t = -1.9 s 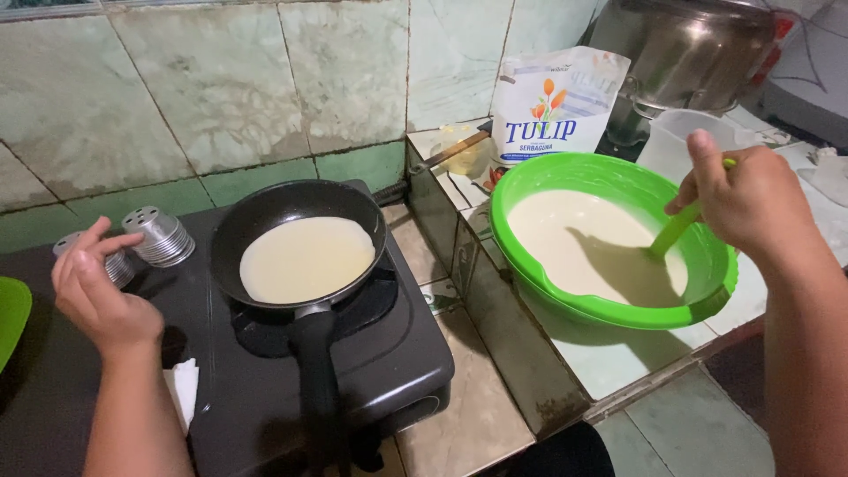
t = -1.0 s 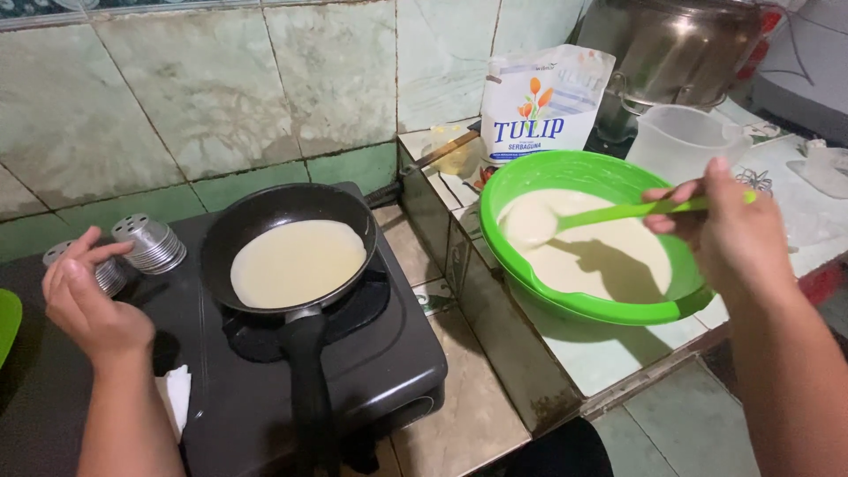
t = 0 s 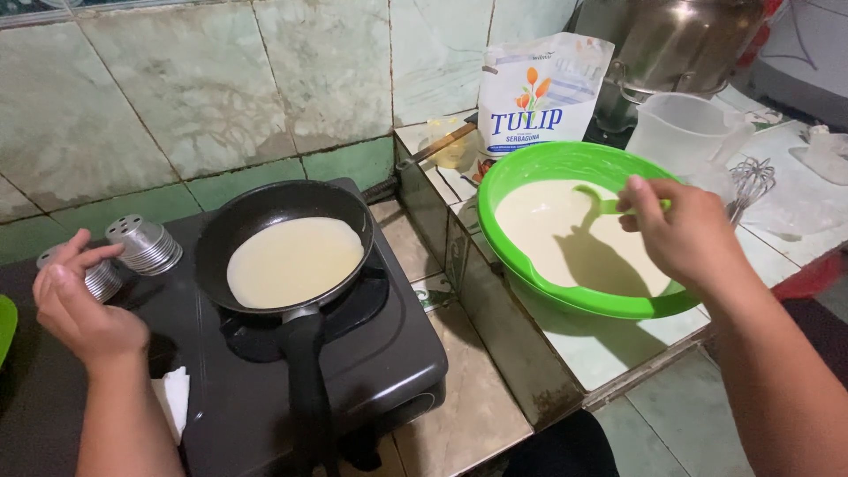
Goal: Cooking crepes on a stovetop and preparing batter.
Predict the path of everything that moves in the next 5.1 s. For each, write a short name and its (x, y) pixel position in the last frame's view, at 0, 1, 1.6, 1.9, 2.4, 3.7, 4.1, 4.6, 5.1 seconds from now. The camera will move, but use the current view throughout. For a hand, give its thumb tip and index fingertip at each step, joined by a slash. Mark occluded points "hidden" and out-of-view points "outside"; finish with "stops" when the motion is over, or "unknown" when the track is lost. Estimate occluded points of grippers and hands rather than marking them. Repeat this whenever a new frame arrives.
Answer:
green plastic ladle: (613, 207) (677, 256) (591, 212) (592, 202) (654, 222) (619, 206) (591, 208) (611, 254) (665, 238)
right hand: (631, 183)/(624, 206) (735, 187)/(727, 239) (622, 179)/(610, 214) (606, 175)/(606, 207) (652, 126)/(656, 195) (663, 192)/(642, 207) (618, 180)/(598, 205) (663, 203)/(634, 247) (699, 171)/(695, 229)

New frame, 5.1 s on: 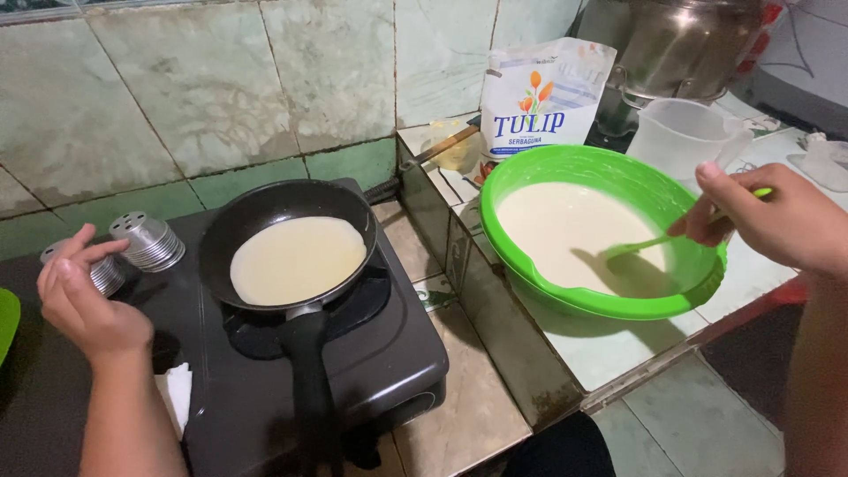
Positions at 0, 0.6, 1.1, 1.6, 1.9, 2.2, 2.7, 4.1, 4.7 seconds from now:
green plastic ladle: (666, 238) (586, 200) (656, 215) (618, 222) (596, 206) (652, 208) (625, 194) (602, 212) (641, 212)
right hand: (700, 172)/(696, 230) (610, 172)/(597, 198) (659, 134)/(656, 192) (653, 130)/(640, 189) (640, 143)/(623, 194) (688, 132)/(670, 189) (654, 143)/(633, 187) (637, 179)/(624, 204) (639, 157)/(645, 202)

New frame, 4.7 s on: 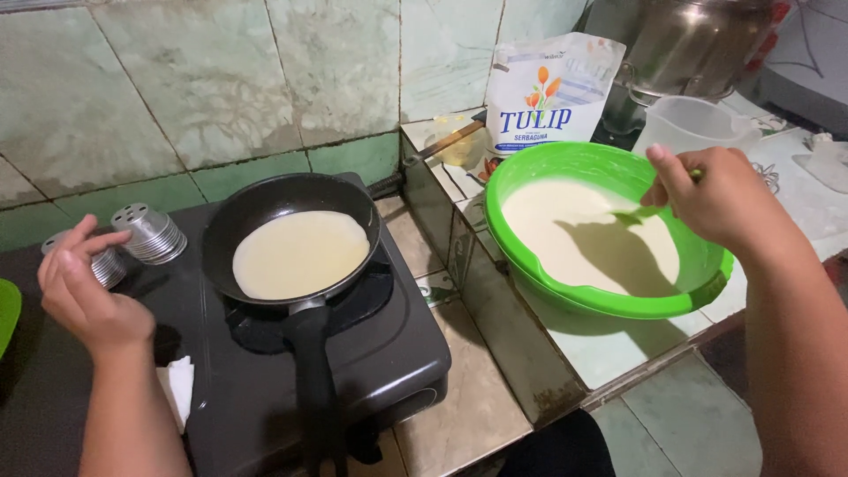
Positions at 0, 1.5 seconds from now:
green plastic ladle: (649, 209) (647, 192)
right hand: (648, 154)/(653, 200) (676, 136)/(656, 179)

